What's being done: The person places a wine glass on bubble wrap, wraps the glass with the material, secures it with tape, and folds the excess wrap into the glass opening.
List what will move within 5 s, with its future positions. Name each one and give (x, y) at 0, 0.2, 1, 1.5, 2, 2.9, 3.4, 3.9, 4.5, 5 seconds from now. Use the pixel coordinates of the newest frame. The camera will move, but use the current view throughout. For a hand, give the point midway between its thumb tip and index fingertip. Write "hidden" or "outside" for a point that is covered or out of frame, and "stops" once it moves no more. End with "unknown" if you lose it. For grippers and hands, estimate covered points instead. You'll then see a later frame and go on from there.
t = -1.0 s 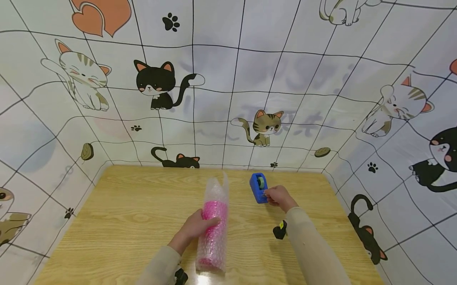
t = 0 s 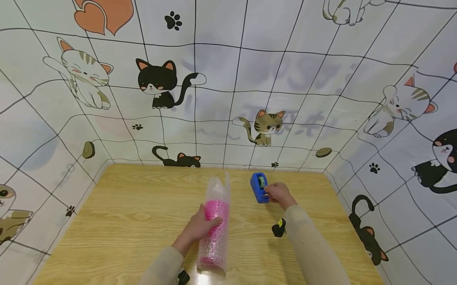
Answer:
right hand: (269, 189) (269, 188) (268, 190) (268, 191) (269, 192) (271, 195) (271, 200) (270, 201) stops

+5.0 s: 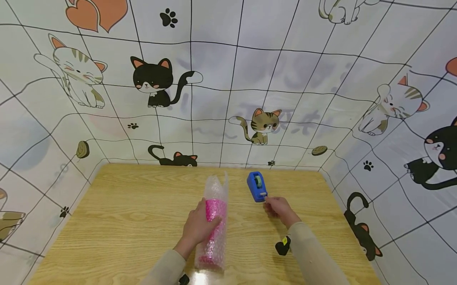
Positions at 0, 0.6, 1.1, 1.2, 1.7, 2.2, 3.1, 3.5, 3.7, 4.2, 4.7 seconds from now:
piece of clear tape: (264, 198) (264, 198) (264, 198) (264, 198) (264, 198) (264, 206) (248, 201) (229, 202) (223, 202) (217, 205) (214, 205)
right hand: (268, 202) (267, 202) (266, 201) (266, 201) (266, 201) (269, 209) (250, 203) (232, 205) (225, 206) (220, 207) (218, 209)

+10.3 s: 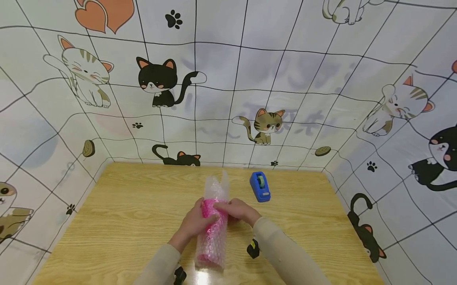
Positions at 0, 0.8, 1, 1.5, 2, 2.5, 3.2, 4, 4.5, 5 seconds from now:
pink wine glass in bubble wrap: (214, 222) (217, 213) (216, 205) (219, 195) (220, 194) (221, 197) (222, 200) (223, 201) (224, 203) (226, 206)
left hand: (213, 207) (216, 197) (214, 192) (216, 187) (216, 185) (217, 193) (218, 197) (221, 198) stops
right hand: (222, 211) (227, 198) (227, 192) (228, 186) (229, 187) (230, 195) (236, 189) (232, 190) (231, 194) (234, 197)

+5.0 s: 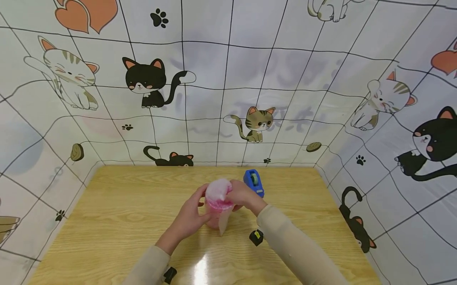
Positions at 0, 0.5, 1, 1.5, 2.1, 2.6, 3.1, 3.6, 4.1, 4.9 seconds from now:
left hand: (216, 199) (213, 184) (219, 188) (220, 189) (217, 190) (219, 192) (217, 193) (218, 191) (220, 194) (222, 205)

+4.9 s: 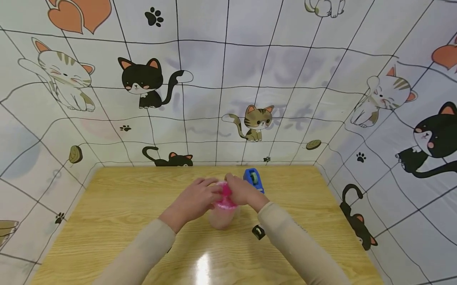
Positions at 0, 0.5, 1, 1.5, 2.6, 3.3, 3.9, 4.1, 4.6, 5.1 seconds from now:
pink wine glass in bubble wrap: (224, 204) (226, 203) (225, 201) (225, 202) (220, 202) (219, 203) (216, 202) stops
right hand: (229, 190) (230, 184) (234, 202) (237, 209) (227, 209) (229, 206) (223, 203) (222, 204) (221, 203) (217, 202)

